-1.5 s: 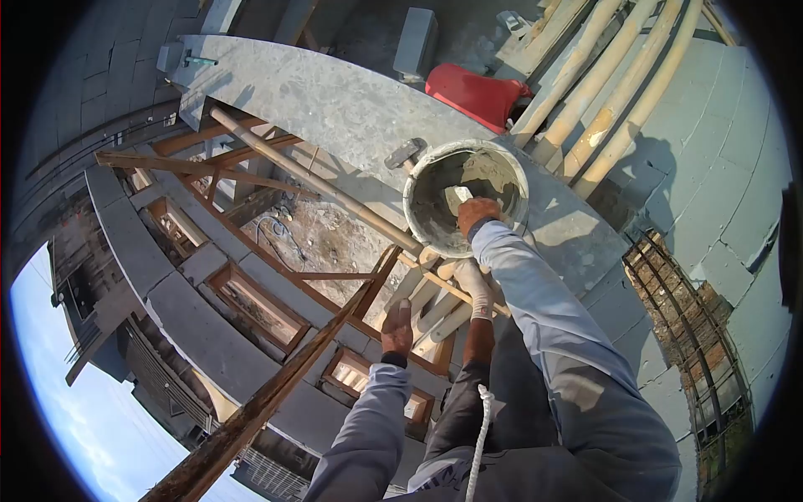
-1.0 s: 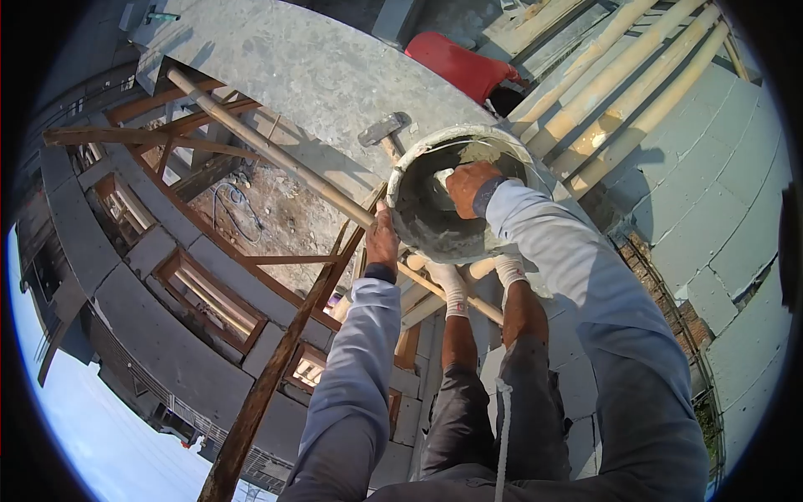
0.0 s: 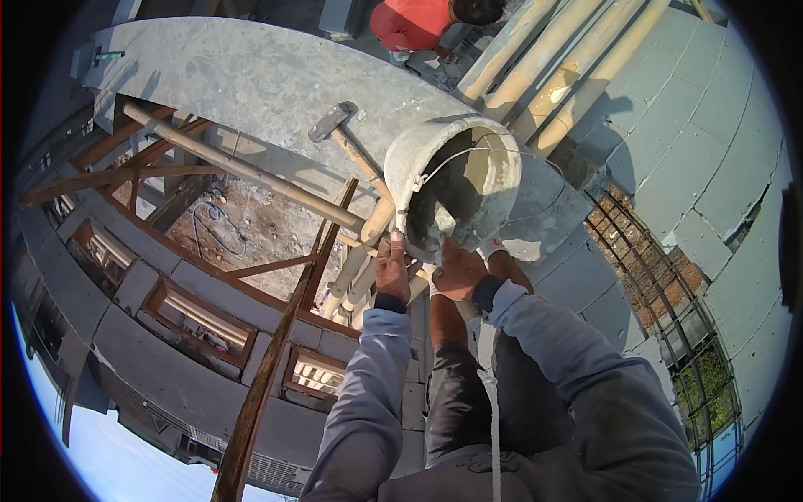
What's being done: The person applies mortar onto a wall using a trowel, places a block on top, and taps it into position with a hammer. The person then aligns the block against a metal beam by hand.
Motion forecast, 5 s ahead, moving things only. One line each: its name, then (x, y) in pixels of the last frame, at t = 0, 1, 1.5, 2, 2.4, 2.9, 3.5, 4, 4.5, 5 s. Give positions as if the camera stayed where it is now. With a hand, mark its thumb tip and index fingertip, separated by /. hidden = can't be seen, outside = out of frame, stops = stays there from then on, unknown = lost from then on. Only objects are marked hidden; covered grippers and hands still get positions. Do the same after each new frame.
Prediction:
mortar trowel: (444, 223) (434, 228) (471, 328) (405, 496) outside outside (411, 490) (406, 492) (404, 466) (407, 451)
white mortar bucket: (453, 188) (438, 180) (418, 190) stops
left hand: (394, 235)/(405, 242) (364, 214)/(374, 216) (383, 335)/(377, 324) (360, 486)/(368, 455) (418, 455)/(429, 442) (441, 423)/(450, 414) (449, 450)/(451, 438) (441, 440)/(449, 430) (455, 439)/(463, 428) (446, 451)/(455, 441)
right hand: (439, 272)/(448, 247) (436, 280)/(443, 258) (513, 374)/(517, 329) outside/(458, 496) outside outside (403, 490)/(399, 492) (400, 492)/(395, 493) (403, 464)/(395, 466) (397, 452)/(391, 453)

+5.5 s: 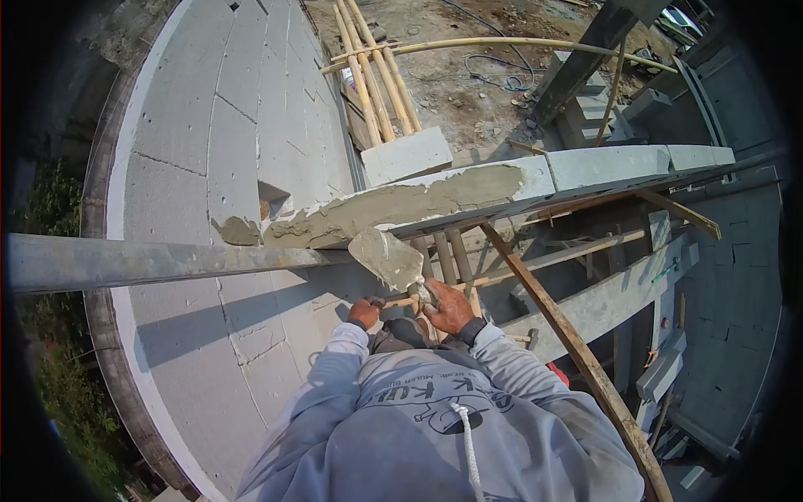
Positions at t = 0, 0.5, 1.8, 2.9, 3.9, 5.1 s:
mortar trowel: (401, 270) (514, 381) (518, 381) (510, 408) (506, 452) (514, 450)
white mortar bucket: (500, 371) (500, 371) (500, 371) (498, 372) (488, 426) (498, 449)
left hand: (385, 302)/(377, 304) (422, 293)/(414, 287) (509, 273)/(499, 268) (518, 329)/(511, 317) (523, 403)/(518, 395) (597, 369)/(590, 364)
right hand: (427, 308)/(427, 285) (494, 386)/(497, 392) (501, 397)/(498, 399) (501, 415)/(498, 422) (504, 449)/(495, 448) (527, 459)/(523, 460)

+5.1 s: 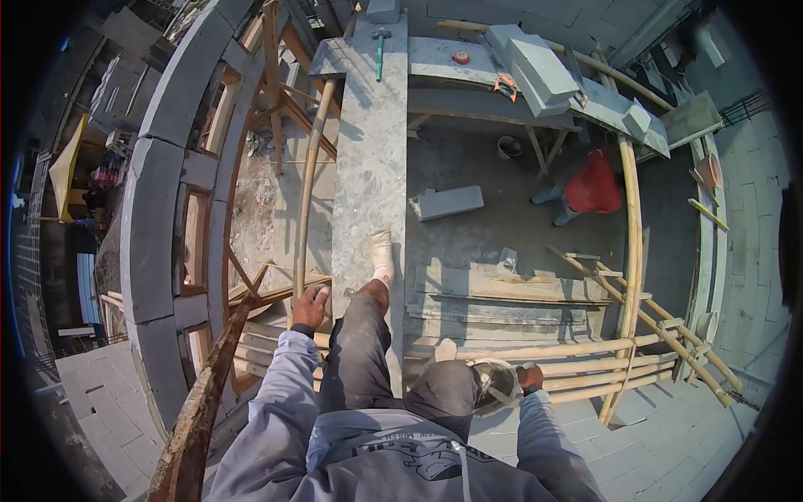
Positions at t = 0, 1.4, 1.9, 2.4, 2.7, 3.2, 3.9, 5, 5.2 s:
light grey concrete block: (542, 74) (542, 74) (542, 74) (542, 74) (538, 72) (541, 67) (465, 30) (417, 49) (418, 50)
light grey concrete block: (504, 48) (504, 48) (504, 48) (504, 48) (504, 48) (504, 48) (504, 48) (504, 48) (519, 67)
left hand: (325, 290)/(325, 291) (311, 63)/(308, 75) outside outside (522, 27)/(516, 33) (524, 35)/(513, 37) (432, 26)/(436, 40) (431, 41)/(426, 53) (479, 51)/(477, 55)
right hand: (517, 367)/(520, 368) (471, 0)/(476, 11) (492, 64)/(494, 74) (540, 87)/(546, 96) (577, 96)/(574, 112) (570, 84)/(571, 102) (480, 8)/(497, 10) (491, 35)/(501, 39) (533, 50)/(542, 57)

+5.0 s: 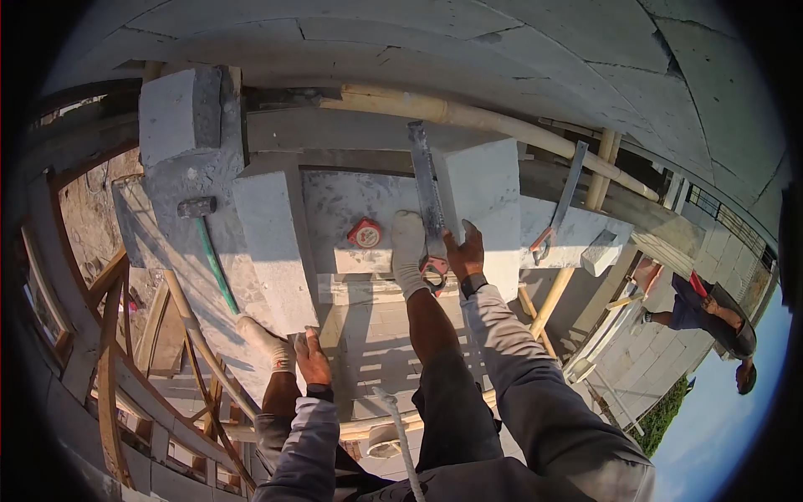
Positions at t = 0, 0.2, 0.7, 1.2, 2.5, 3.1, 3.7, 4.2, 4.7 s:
light grey concrete block: (484, 205) (478, 217) (470, 207) (466, 209) (297, 417) outside outside outside outside
left hand: (308, 333)/(301, 331) (401, 297)/(397, 287) (470, 226)/(466, 240) (446, 226)/(441, 238) (240, 457)/(291, 392) outside outside outside outside
right hand: (444, 232)/(464, 222) (515, 229)/(524, 230) (511, 197)/(504, 204) (515, 204)/(506, 206) unknown

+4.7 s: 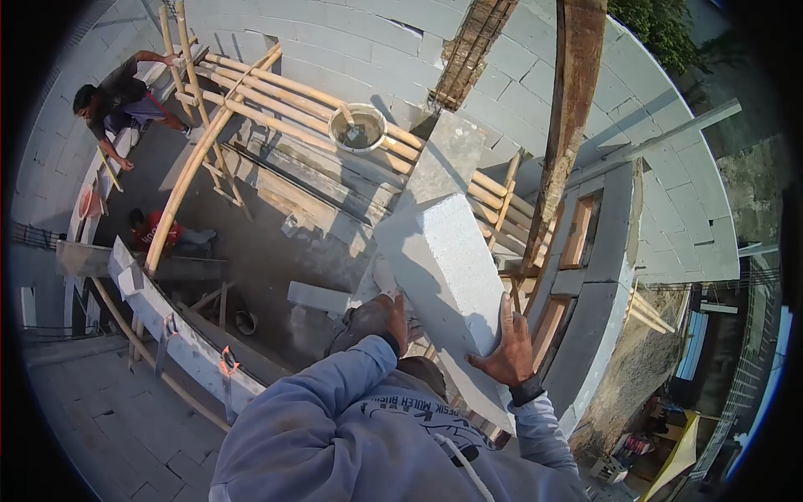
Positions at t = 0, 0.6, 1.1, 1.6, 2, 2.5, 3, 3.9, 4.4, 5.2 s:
light grey concrete block: (449, 295) (362, 195) (389, 165) (464, 115) (505, 92) (573, 71) (624, 104) (666, 195) (664, 174) (656, 177)
left hand: (396, 291)/(422, 308) (327, 224)/(340, 218) (361, 178)/(374, 174) (433, 116)/(443, 125) (475, 91)/(483, 104) (538, 69)/(545, 85) (594, 104)/(594, 121) (641, 185)/(637, 197) (621, 149)/(620, 150) (626, 157)/(627, 159)
right hand: (471, 358)/(512, 297) (391, 202)/(368, 155) (410, 166)/(379, 133) (482, 117)/(470, 86) (525, 93)/(527, 62) (594, 75)/(603, 54) (633, 104)/(654, 94) (674, 199)/(692, 198) (668, 185)/(681, 180) (664, 175)/(675, 178)

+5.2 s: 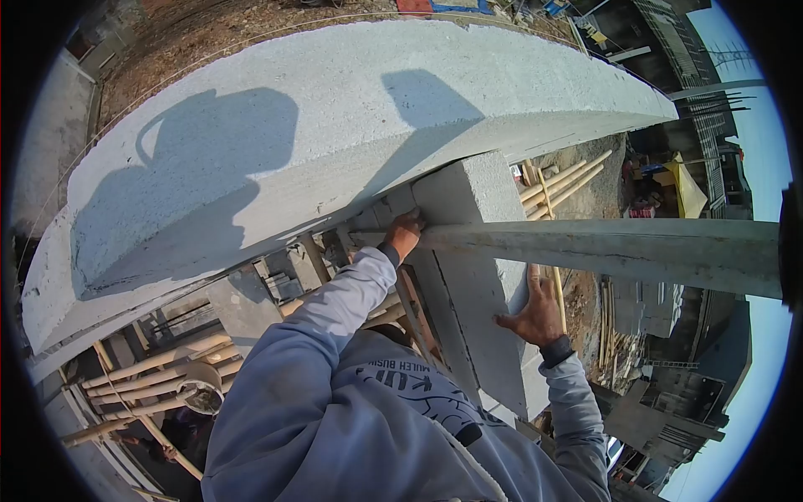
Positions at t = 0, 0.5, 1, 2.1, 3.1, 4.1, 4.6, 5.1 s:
light grey concrete block: (489, 279) (492, 279) (530, 306) (512, 336) (507, 326) (506, 304) stops
left hand: (416, 226)/(421, 219) (420, 219)/(427, 215) (401, 217)/(395, 217) (480, 185)/(486, 166) (481, 194)/(490, 177) (385, 229)/(381, 230) (369, 217)/(368, 211) (362, 226)/(358, 219)
right hand: (500, 320)/(536, 266) (495, 321)/(537, 263) (506, 351)/(555, 307) (468, 388)/(493, 373) (460, 386)/(471, 375) (454, 398)/(465, 392) (418, 291)/(408, 300) (383, 243)/(383, 242)

